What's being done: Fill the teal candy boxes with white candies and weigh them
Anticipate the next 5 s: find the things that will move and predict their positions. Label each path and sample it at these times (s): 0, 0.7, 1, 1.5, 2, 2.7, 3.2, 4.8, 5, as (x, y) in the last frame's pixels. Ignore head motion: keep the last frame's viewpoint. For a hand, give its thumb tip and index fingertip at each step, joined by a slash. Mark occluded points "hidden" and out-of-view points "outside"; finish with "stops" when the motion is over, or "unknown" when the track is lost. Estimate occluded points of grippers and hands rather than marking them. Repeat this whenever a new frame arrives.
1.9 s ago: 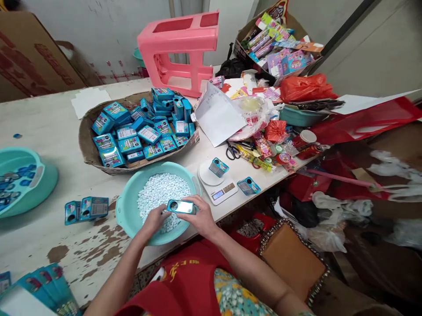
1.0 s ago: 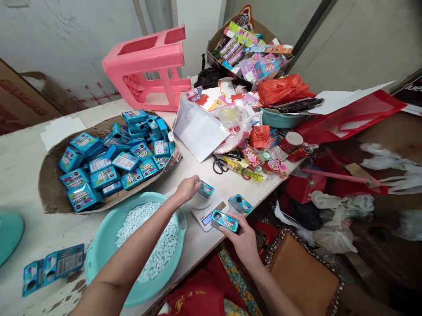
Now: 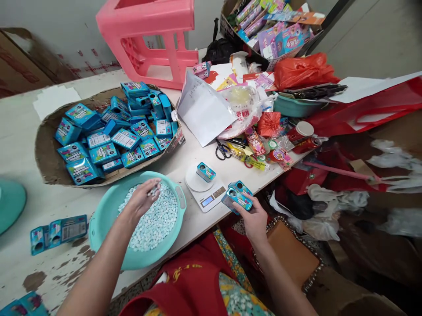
teal candy box: (206, 172) (206, 172) (206, 172) (206, 172) (93, 199) (56, 212) stops
teal candy box: (237, 201) (233, 204) (227, 203) (233, 205) (220, 205) (188, 212) (172, 212) (150, 220) (149, 215)
left hand: (158, 181)/(160, 180) (169, 195)/(167, 194) (186, 181)/(185, 186) (203, 172)/(205, 170) (55, 220)/(65, 211) (79, 217)/(88, 215) (157, 247)/(156, 238) (86, 217)/(100, 221) (130, 221)/(126, 215)
right hand: (236, 203)/(242, 193) (232, 206)/(237, 197) (225, 207)/(230, 198) (233, 209)/(237, 200) (212, 211)/(221, 200) (174, 225)/(181, 209) (160, 226)/(164, 211) (138, 233)/(138, 219) (139, 224)/(139, 211)

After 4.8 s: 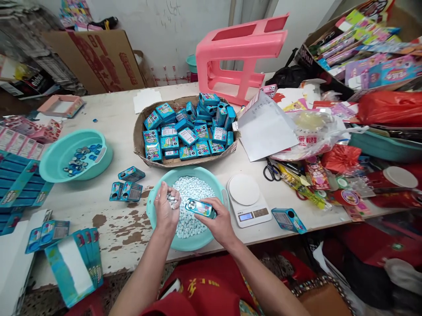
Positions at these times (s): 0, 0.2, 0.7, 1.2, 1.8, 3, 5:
teal candy box: (200, 208) (198, 204) (244, 188) (248, 184) stops
teal candy box: hidden hidden hidden (176, 140) (211, 201) (195, 208) (207, 195)
left hand: (168, 183)/(172, 191) (183, 202)/(180, 196) (180, 144)/(170, 139) (183, 141)/(173, 135) (193, 210)/(181, 201) (180, 182)/(180, 189) unknown
right hand: (196, 213)/(198, 201) (196, 206)/(199, 196) (245, 187)/(250, 180) (253, 189)/(274, 177) (206, 208)/(214, 200) (192, 214)/(195, 204) (204, 198)/(208, 189)

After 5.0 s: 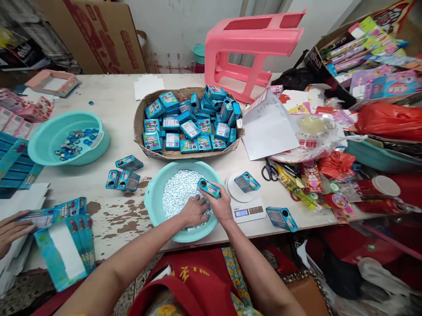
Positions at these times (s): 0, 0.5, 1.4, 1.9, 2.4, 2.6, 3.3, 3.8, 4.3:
teal candy box: (247, 183) (247, 183) (247, 183) (247, 183) (247, 183) (247, 183) (247, 183) (243, 158) (221, 199)
teal candy box: (209, 189) (196, 200) (192, 199) (194, 199) (195, 202) (195, 202) (244, 217) (256, 189) (250, 183)
right hand: (206, 192)/(211, 184) (192, 206)/(197, 197) (189, 205)/(192, 196) (192, 206)/(194, 197) (193, 209)/(198, 198) (196, 210)/(200, 199) (250, 222)/(255, 210) (260, 191)/(264, 187) (222, 202)/(225, 194)

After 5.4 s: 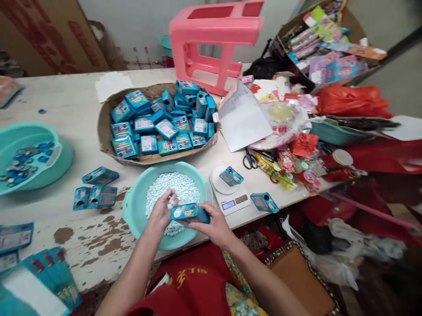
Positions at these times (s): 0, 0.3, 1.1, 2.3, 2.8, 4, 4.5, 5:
teal candy box: (189, 213) (192, 217) (251, 211) (261, 208) (268, 214) (258, 208) (265, 208) (260, 200)
left hand: (172, 189)/(174, 192) (175, 189)/(176, 193) (240, 145)/(237, 156) (233, 144)/(231, 154) (223, 153)/(219, 154) (206, 185)/(204, 188) (236, 167)/(240, 167) (229, 175)/(225, 176)
right hand: (189, 226)/(192, 212) (195, 229)/(199, 212) (254, 215)/(254, 208) (264, 211)/(265, 204) (268, 217)/(271, 211) (258, 213)/(261, 204) (265, 213)/(266, 205) (257, 203)/(262, 196)

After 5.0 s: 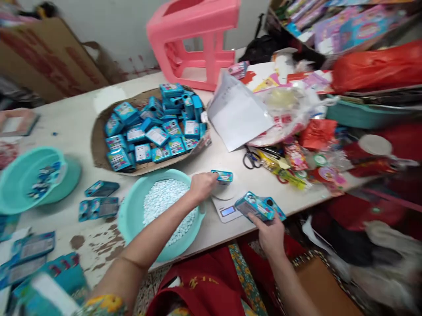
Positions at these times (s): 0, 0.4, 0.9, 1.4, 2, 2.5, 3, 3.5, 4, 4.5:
teal candy box: (254, 207) (227, 186) (226, 184) (226, 184) (145, 225) (57, 248) (58, 229) stops
teal candy box: (222, 177) (102, 200) (113, 192) (113, 195) stops
teal candy box: (275, 209) (275, 209) (275, 209) (275, 209) (275, 209) (275, 209) (268, 210) (227, 203) (173, 213) (168, 216)
left hand: (216, 182)/(213, 182) (96, 205)/(91, 211) (121, 196)/(117, 200) (176, 228)/(179, 228) (142, 229)/(142, 209) (81, 241)/(61, 249) (134, 220)/(132, 209) (180, 234)/(179, 226) (141, 211)/(143, 212) (128, 201)/(133, 209)
right hand: (249, 212)/(256, 203) (223, 191)/(232, 182) (250, 207)/(253, 201) (237, 202)/(243, 195) (147, 229)/(147, 213) (184, 221)/(187, 208) (255, 216)/(279, 212) (221, 216)/(231, 207) (165, 224)/(164, 214) (157, 229)/(155, 217)

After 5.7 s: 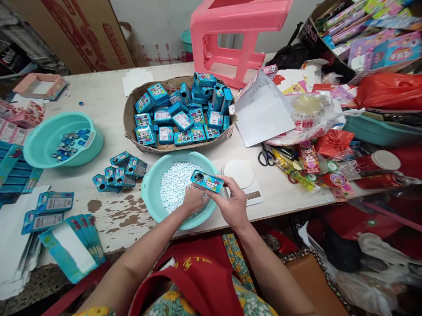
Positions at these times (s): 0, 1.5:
teal candy box: (207, 182) (191, 191)
left hand: (207, 196)/(207, 188) (167, 164)/(172, 174)
right hand: (210, 192)/(215, 178) (188, 197)/(190, 186)

